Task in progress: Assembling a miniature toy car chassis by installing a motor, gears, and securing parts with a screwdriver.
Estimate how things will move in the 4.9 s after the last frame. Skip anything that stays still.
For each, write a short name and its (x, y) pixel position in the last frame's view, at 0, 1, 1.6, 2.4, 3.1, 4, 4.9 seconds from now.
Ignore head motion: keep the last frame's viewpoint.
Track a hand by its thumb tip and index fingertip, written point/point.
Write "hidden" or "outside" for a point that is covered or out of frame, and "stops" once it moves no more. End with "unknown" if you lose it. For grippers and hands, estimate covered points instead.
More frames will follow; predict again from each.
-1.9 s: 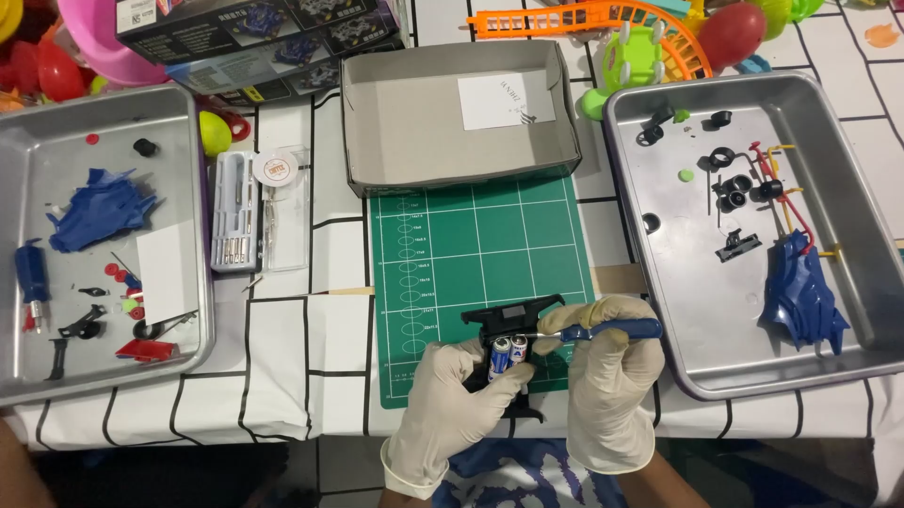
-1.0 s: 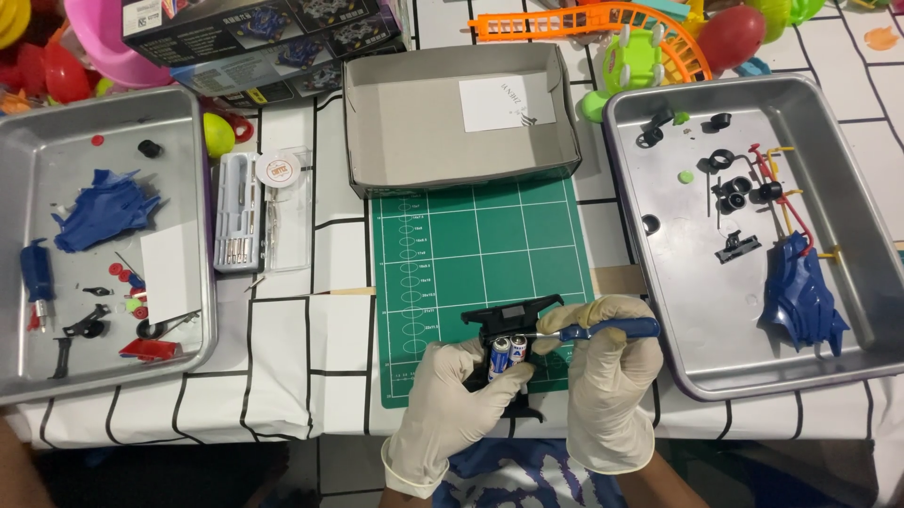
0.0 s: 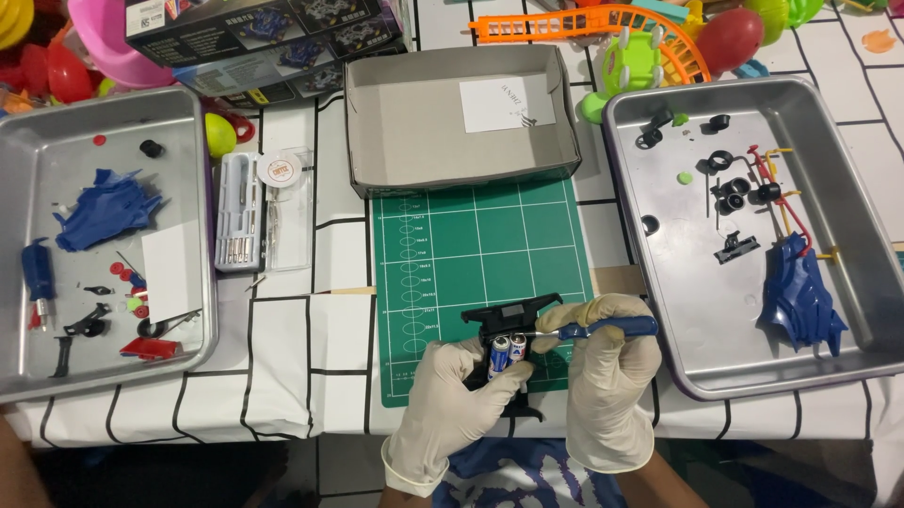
black toy car chassis: (508, 351) (511, 350) (501, 337) (486, 360) (493, 353) (485, 348) (481, 363)
blue-handled screwdriver: (602, 329) (616, 344) (691, 331) (684, 315) stops
pair of blue and white batteries: (507, 351) (509, 349) (499, 333) (486, 355) (492, 344) (480, 341) (565, 307)
left hand: (532, 366)/(524, 386) (534, 366)/(501, 398) (513, 347)/(515, 355) (484, 349)/(459, 388) (485, 339)/(470, 379) (470, 330)/(477, 363) (462, 339)/(447, 386)
right hand: (611, 332)/(592, 317) (630, 349)/(614, 328) (660, 323)/(678, 300) (700, 308)/(711, 296) (503, 351)/(498, 317) (492, 368)/(470, 304) (561, 275)/(533, 259)

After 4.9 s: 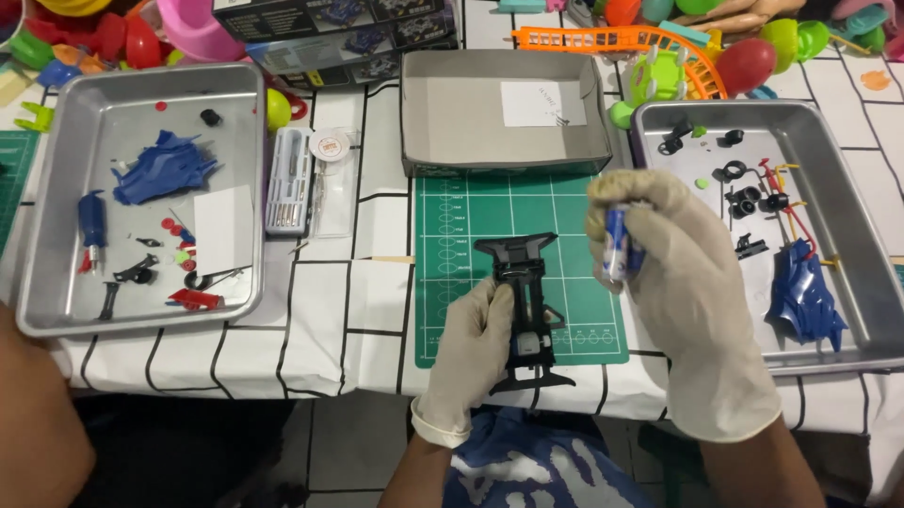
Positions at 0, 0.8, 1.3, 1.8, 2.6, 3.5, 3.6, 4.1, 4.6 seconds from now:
black toy car chassis: (525, 310) (541, 281) (544, 262) (516, 330) (523, 310) (532, 291) (533, 292) (523, 293) (523, 293)
pair of blue and white batteries: (619, 244) hidden hidden hidden (250, 194) stops
red plastic sprue: (791, 209) (791, 209) (791, 209) (791, 209) (791, 209) (791, 209) (791, 209) (809, 210) (822, 196)
left hand: (509, 288)/(492, 331) outside outside (495, 289)/(494, 331) (508, 290)/(512, 308) (519, 272)/(517, 274) (523, 276)/(518, 280) (503, 282)/(484, 264) (481, 303)/(474, 283)
right hand: (618, 215)/(595, 199) (246, 199)/(225, 212) (251, 191)/(221, 189) (254, 206)/(199, 217) (744, 385)/(727, 352) (830, 215)/(799, 201) (830, 211)/(799, 186) (792, 207)/(794, 195) (725, 212)/(707, 203)

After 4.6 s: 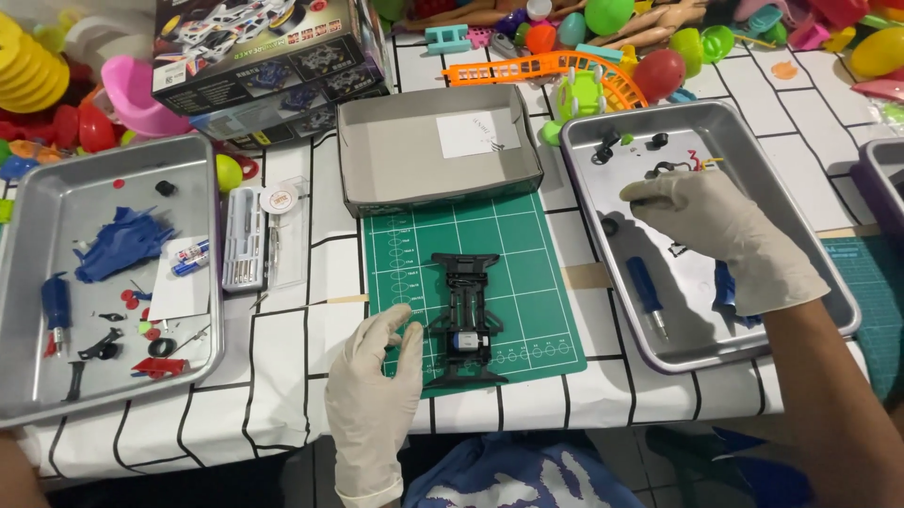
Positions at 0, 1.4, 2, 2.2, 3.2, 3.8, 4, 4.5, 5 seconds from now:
small black wheel: hidden (555, 384) (525, 413) (524, 422) (498, 387) (499, 393) (500, 399) (514, 399) (513, 408)
left hand: (416, 332)/(411, 313) (569, 418)/(533, 358) (526, 430)/(515, 388) (528, 435)/(516, 396) (506, 395)/(484, 374) (505, 406)/(475, 381) (505, 418)/(477, 394) (521, 425)/(501, 393) (520, 430)/(505, 398)
right hand: (643, 212)/(628, 206) (548, 398)/(566, 362) (535, 427)/(532, 375) (528, 432)/(531, 390) (508, 410)/(519, 382) (506, 409)/(521, 382) (505, 410)/(522, 385) (528, 407)/(532, 387) (529, 424)/(528, 395)

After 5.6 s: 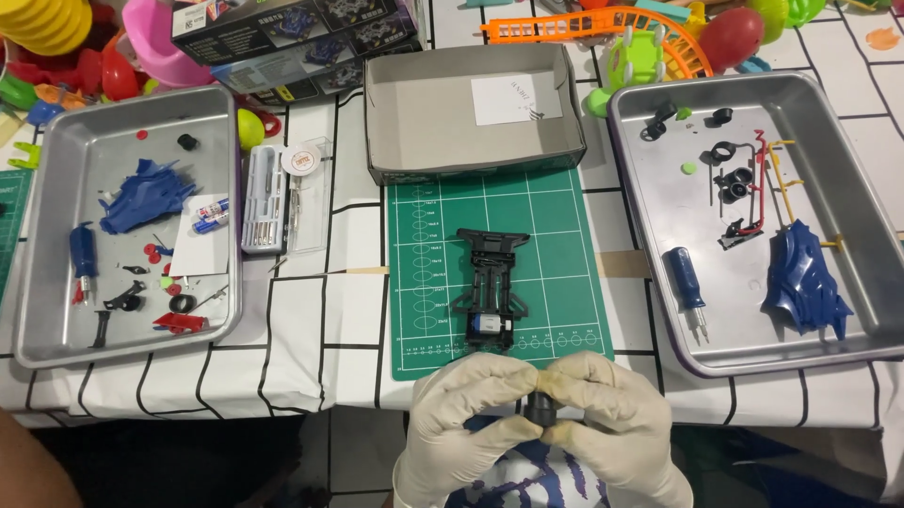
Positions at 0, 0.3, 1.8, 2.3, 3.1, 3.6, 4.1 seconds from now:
small black wheel: (540, 408) (543, 421) (523, 428) (571, 405) (434, 339) (419, 326) (467, 354)
left hand: (538, 425)/(528, 386) (538, 428)/(524, 410) (527, 439)/(517, 410) (571, 397)/(564, 388) (434, 344)/(425, 315) (421, 336)/(427, 303) (468, 370)/(476, 327)
right hand: (547, 427)/(550, 381) (556, 436)/(550, 394) (537, 436)/(537, 370) (586, 418)/(583, 388) (742, 200)/(747, 208) (722, 222)/(714, 198) (528, 381)/(501, 359)

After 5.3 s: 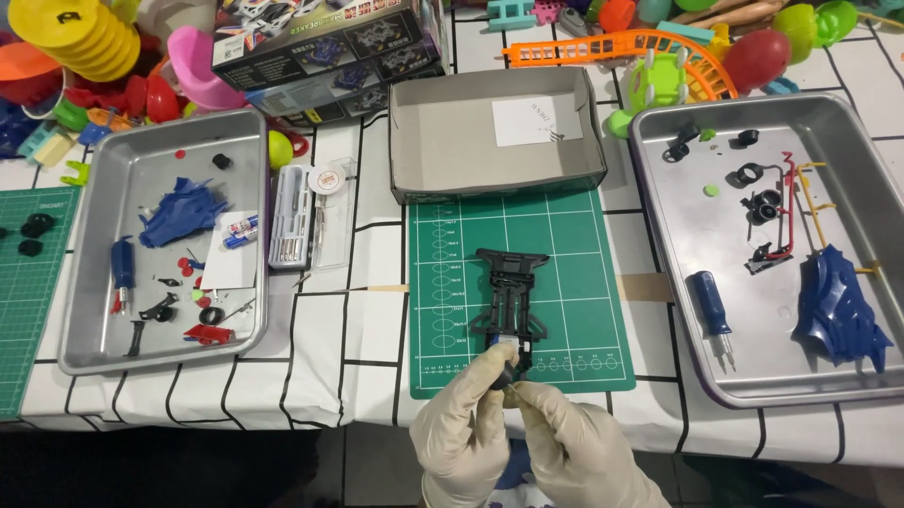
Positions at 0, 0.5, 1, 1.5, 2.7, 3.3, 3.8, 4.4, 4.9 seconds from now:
small black wheel: (504, 378) (515, 382) (394, 325) (418, 314) (467, 262) stops
thin metal axle: hidden hidden (439, 320) hidden (477, 292) stops
small black wheel: hidden hidden hidden hidden (804, 146) (578, 363) (576, 383) (565, 433) (554, 445)
left hand: (492, 388)/(497, 355) (508, 398)/(506, 367) (413, 341)/(386, 307) (436, 326)/(415, 306) (445, 339)/(419, 302) (585, 383)/(569, 368) (587, 411)/(557, 379) (580, 455)/(550, 418) (568, 458)/(540, 425)
right hand: (529, 414)/(523, 384) (531, 406)/(514, 407) (628, 345)/(597, 289) (788, 222)/(769, 200) (792, 161)/(794, 132) (595, 383)/(600, 349) (591, 391)/(602, 367) (580, 434)/(578, 408) (567, 446)/(563, 422)

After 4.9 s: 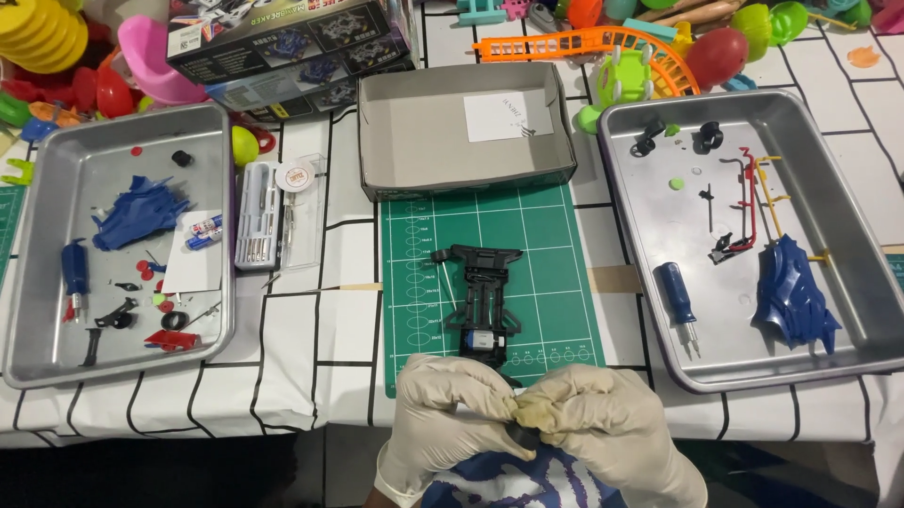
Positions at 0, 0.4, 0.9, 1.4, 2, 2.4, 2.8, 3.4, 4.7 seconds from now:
small black wheel: (524, 435) (530, 407) (497, 405) (503, 432) (532, 449) (576, 419) (533, 442) (508, 394) (704, 305)
left hand: (537, 447)/(510, 416) (545, 417)/(511, 397) (503, 412)/(477, 401) (519, 433)/(485, 424) (492, 443)/(508, 443) (445, 467)/(439, 443) (535, 438)/(505, 421) (517, 411)/(485, 360) (408, 282)/(439, 245)
right hand: (537, 435)/(532, 412) (545, 404)/(531, 392) (552, 395)/(531, 382) (517, 442)/(516, 409) (529, 437)/(537, 428) (566, 406)/(577, 409) (529, 437)/(532, 425) (531, 409)/(524, 378) (701, 315)/(690, 295)

